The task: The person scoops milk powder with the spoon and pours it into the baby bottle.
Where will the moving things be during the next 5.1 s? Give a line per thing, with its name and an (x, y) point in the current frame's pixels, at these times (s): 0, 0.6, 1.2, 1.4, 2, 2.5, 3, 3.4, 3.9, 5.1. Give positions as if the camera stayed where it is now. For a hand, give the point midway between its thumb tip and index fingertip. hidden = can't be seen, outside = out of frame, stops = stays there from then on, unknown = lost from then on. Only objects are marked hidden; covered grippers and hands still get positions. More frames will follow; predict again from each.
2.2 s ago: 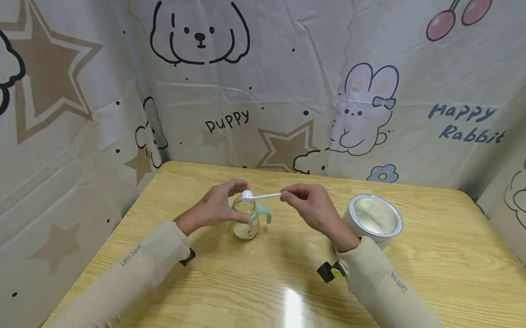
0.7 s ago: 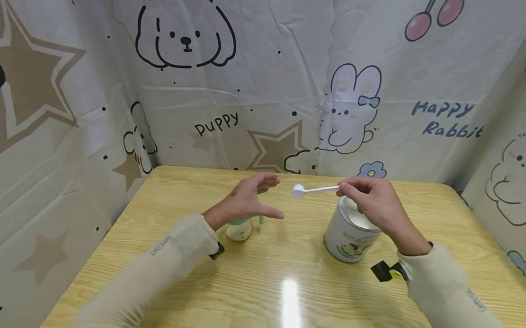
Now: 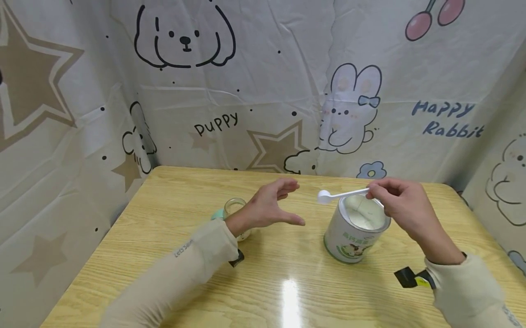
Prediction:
white plastic measuring spoon: (344, 194) (367, 194) (380, 202) (379, 206) (379, 213) (363, 215) (355, 209) (354, 211) (358, 209) (375, 208)
left hand: (300, 200) (319, 207) (336, 212) (342, 213) (353, 214) stops
right hand: (366, 186) (389, 186) (397, 190) (391, 194) (369, 199) (351, 201) (349, 200) (349, 204) (356, 199) (392, 196)

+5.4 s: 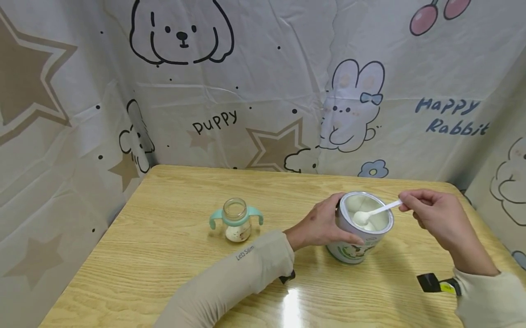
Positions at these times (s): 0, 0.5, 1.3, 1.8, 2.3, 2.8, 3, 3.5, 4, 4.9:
white plastic measuring spoon: (378, 210) (378, 212) (379, 210) (380, 206) (380, 195) (361, 186) (351, 184) (334, 181) (307, 184) (269, 190)
left hand: (354, 216) (355, 216) (354, 216) (352, 217) (330, 203) (308, 197) (300, 195) (277, 192) (255, 193) (240, 208)
right hand: (395, 196) (395, 195) (397, 197) (398, 193) (398, 183) (379, 174) (369, 172) (351, 170) (325, 172) (288, 180)

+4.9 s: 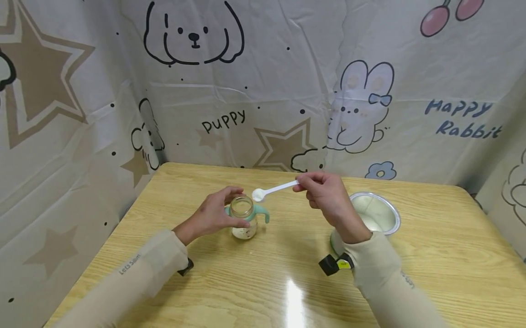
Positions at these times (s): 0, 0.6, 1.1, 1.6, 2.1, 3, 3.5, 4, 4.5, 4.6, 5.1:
white plastic measuring spoon: (276, 189) (260, 197) (253, 203) (254, 202) (259, 194) (292, 185) (316, 182) (340, 182) (362, 186) (366, 186) (385, 198)
left hand: (247, 206) (246, 207) (246, 207) (247, 207) (245, 202) (262, 190) (278, 191) (296, 194) (319, 202) (324, 205) (338, 211)
right hand: (295, 179) (276, 188) (270, 199) (271, 198) (277, 188) (311, 180) (339, 176) (363, 177) (384, 182) (389, 183) (405, 190)

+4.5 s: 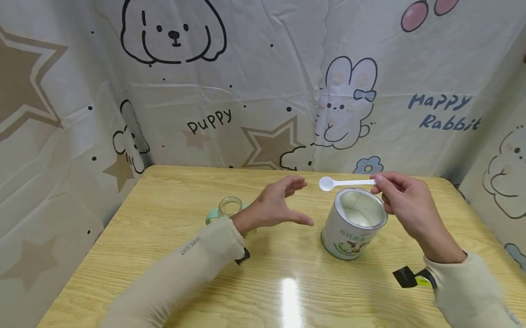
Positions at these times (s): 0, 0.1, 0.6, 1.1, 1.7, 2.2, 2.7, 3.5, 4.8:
white plastic measuring spoon: (348, 182) (353, 182) (372, 193) (369, 206) (371, 209) (370, 211) (370, 204) (374, 206) (373, 191)
left hand: (307, 200) (312, 202) (326, 208) (342, 211) (348, 212) stops
right hand: (370, 178) (375, 179) (391, 184) (380, 188) (374, 197) (368, 203) (385, 187) (390, 190) (390, 178)

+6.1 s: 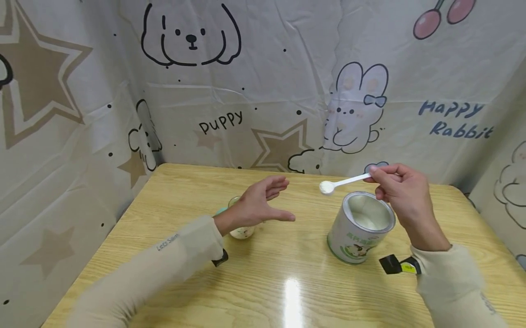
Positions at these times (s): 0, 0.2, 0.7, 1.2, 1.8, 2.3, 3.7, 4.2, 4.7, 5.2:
white plastic measuring spoon: (346, 180) (341, 180) (324, 180) (307, 180) (288, 184) (272, 186) (253, 204) (253, 202) (260, 195) (289, 183)
left hand: (290, 196) (285, 195) (267, 190) (249, 192) (245, 203) (246, 205) (246, 206) (245, 206) (246, 204) (254, 192)
right hand: (367, 171) (362, 170) (345, 168) (328, 169) (309, 173) (293, 177) (270, 202) (269, 204) (280, 198) (309, 186)

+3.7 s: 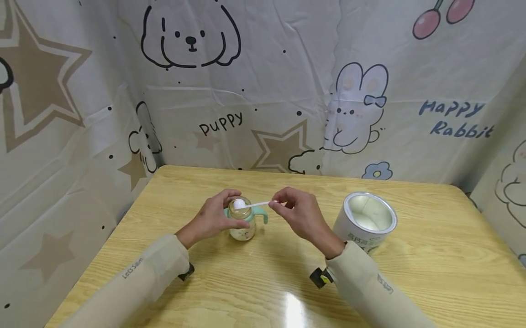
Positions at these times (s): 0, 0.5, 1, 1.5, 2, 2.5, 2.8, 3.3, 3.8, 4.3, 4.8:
white plastic measuring spoon: (254, 205) (254, 203) (261, 196) (289, 184) (309, 182) (334, 180) (349, 181) (375, 184) (387, 202) (379, 211) (373, 214)
left hand: (246, 208) (245, 207) (247, 205) (254, 193) (268, 190) (286, 192) (303, 196) (325, 206) (340, 212) (351, 212) (358, 215)
right hand: (270, 203) (270, 205) (280, 199) (310, 187) (331, 181) (357, 179) (373, 178) (399, 179) (408, 190) (390, 203) (376, 206)

